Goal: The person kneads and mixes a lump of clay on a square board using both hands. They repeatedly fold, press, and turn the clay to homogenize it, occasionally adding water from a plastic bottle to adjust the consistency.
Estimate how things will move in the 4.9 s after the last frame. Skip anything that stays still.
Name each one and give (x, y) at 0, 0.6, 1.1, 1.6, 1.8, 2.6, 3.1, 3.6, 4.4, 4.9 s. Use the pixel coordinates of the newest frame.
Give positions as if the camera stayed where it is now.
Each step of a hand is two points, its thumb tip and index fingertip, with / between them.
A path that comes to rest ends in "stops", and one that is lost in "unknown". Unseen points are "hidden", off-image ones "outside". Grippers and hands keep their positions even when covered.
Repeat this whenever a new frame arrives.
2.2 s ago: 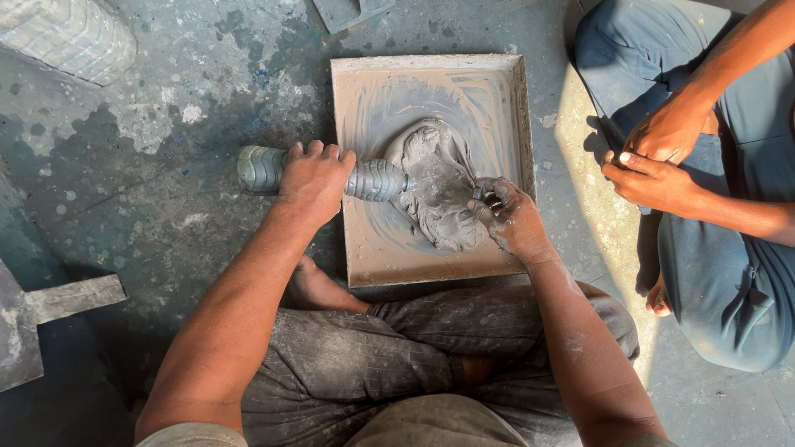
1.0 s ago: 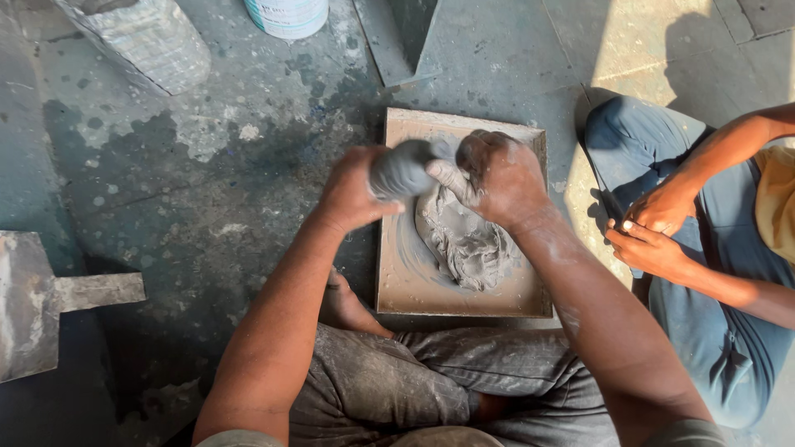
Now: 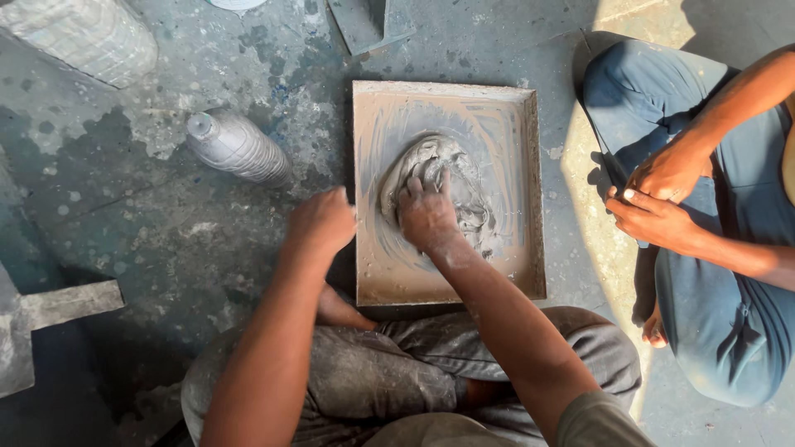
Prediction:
lump of wet grey clay: (435, 196) (433, 205) (435, 190) (434, 193) (434, 194) (433, 200) (437, 198) (436, 215) (448, 204) (451, 201)
left hand: (347, 213)/(335, 207) (359, 193)/(349, 173) (355, 186)/(347, 168) (356, 187)/(349, 170) (356, 185)/(348, 168) (359, 182)/(349, 163) (357, 185)/(349, 167) (356, 183)/(349, 167) (346, 174)/(348, 167) (353, 175)/(349, 170)
right hand: (403, 211)/(408, 192) (437, 207)/(433, 167) (409, 232)/(404, 210) (435, 242)/(416, 204) (424, 210)/(409, 169) (452, 219)/(441, 196) (382, 131)/(416, 113) (436, 239)/(441, 219) (370, 240)/(372, 214) (403, 189)/(408, 156)

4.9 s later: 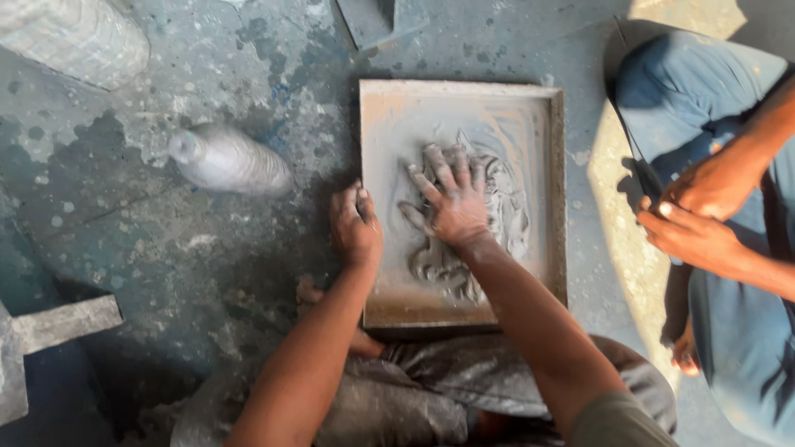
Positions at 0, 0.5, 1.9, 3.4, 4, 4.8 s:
lump of wet grey clay: (470, 217) (471, 222) (461, 191) (469, 201) (451, 177) (473, 203)
right hand: (417, 204)/(423, 168) (447, 250)/(450, 204) (438, 148)/(474, 107) (426, 259)/(412, 234) (384, 157)/(387, 112) (433, 242)/(428, 218)

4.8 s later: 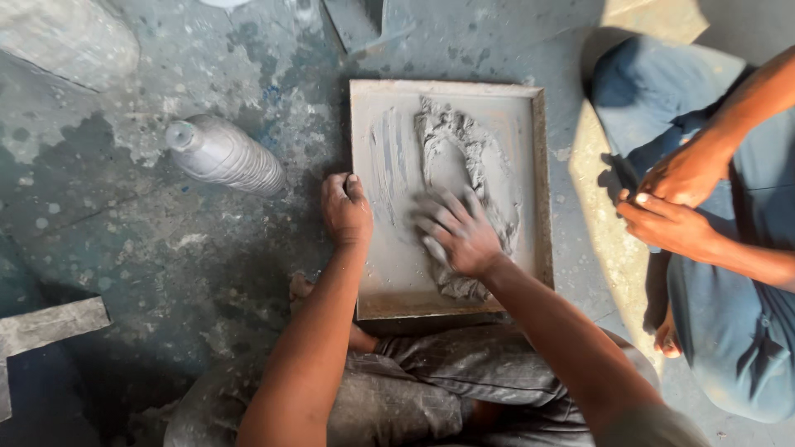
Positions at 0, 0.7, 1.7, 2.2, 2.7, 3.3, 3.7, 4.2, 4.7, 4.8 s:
lump of wet grey clay: (465, 192) (461, 188) (451, 162) (464, 206) (470, 204) (463, 197) (444, 191) (443, 181) (434, 183) (428, 183)
right hand: (427, 232)/(421, 209) (461, 283)/(426, 264) (400, 118)/(400, 87) (479, 156)/(496, 162) (472, 154)/(493, 149) (475, 249)/(514, 224) (445, 174)/(473, 160) (489, 210)/(500, 198) (461, 117)/(454, 107) (435, 149)/(431, 135)

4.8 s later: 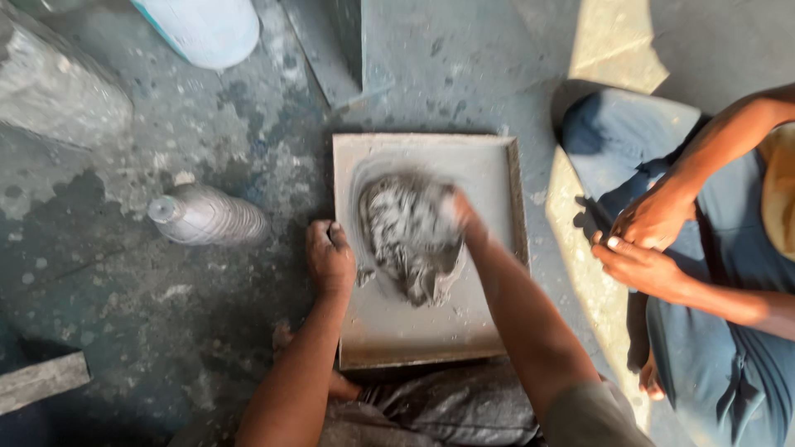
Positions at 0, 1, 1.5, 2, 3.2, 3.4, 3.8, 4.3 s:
lump of wet grey clay: (412, 236) (400, 246) (415, 235) (415, 237) (425, 245) (418, 224) (413, 239) (408, 249)
left hand: (336, 228)/(334, 228) (315, 225)/(329, 219) (325, 222)/(333, 219) (326, 215)/(329, 214) (337, 221)/(333, 218) (338, 224)/(334, 222) (336, 217)/(334, 215) (334, 218)/(332, 215)
right hand: (418, 204)/(414, 190) (352, 234)/(355, 194) (451, 290)/(425, 276) (450, 351)/(421, 342) (413, 255)/(447, 238) (416, 218)/(442, 187) (405, 297)/(403, 270) (441, 271)/(442, 246)

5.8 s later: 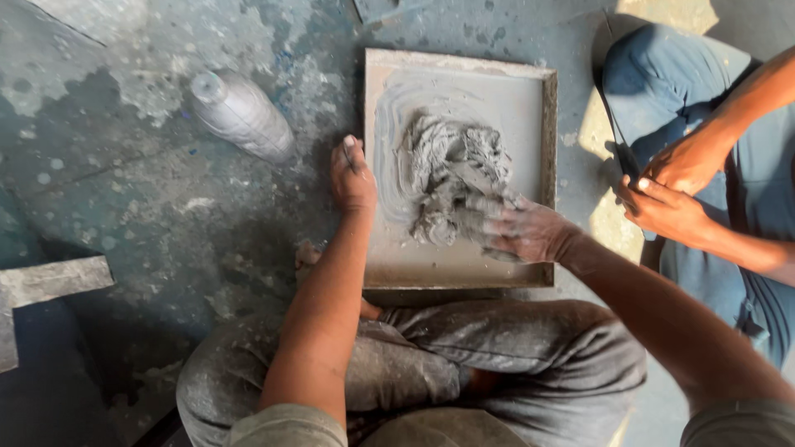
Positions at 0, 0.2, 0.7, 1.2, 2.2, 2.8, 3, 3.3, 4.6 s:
lump of wet grey clay: (455, 174) (456, 178) (460, 170) (453, 191) (453, 188) (442, 166) (434, 171) (445, 171) (463, 187)
left hand: (349, 143)/(358, 146) (350, 144)/(360, 146) (346, 142)/(356, 146) (351, 140)/(353, 146) (357, 144)/(354, 149) (351, 145)/(358, 152) (343, 143)/(358, 148) (345, 145)/(354, 150) (414, 173)/(398, 136)
right hand: (484, 260)/(459, 238) (470, 284)/(446, 281) (430, 123)/(434, 90) (464, 223)/(490, 221) (487, 224)/(480, 200) (472, 110)/(468, 104) (401, 128)/(416, 105) (407, 239)/(390, 221) (495, 117)/(508, 118)

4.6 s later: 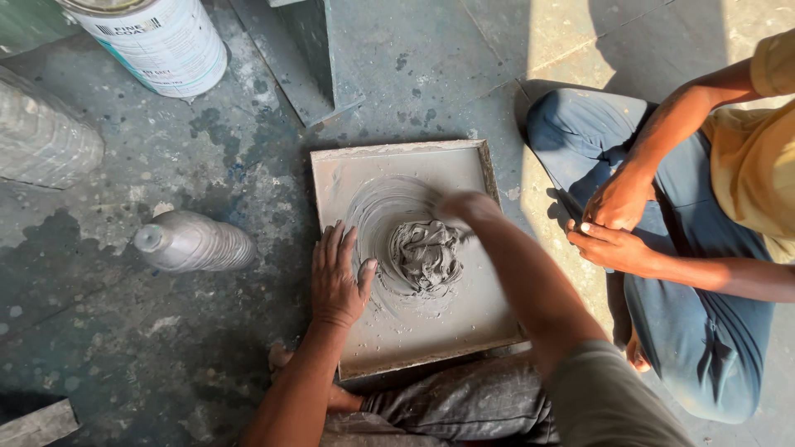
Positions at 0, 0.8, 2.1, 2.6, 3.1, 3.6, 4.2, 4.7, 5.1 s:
left hand: (371, 257)/(350, 225) (354, 251)/(329, 223) (346, 248)/(325, 224) (350, 249)/(330, 224) (350, 249)/(327, 223) (352, 249)/(329, 224) (351, 246)/(328, 221) (345, 247)/(322, 222) (342, 247)/(321, 222)
right hand: (442, 186)/(454, 182) (410, 321)/(403, 283) (445, 185)/(434, 170) (457, 174)/(464, 163) (464, 201)/(471, 201) (477, 271)/(486, 261) (451, 294)/(455, 292) (404, 327)/(381, 312) (367, 214)/(358, 200)

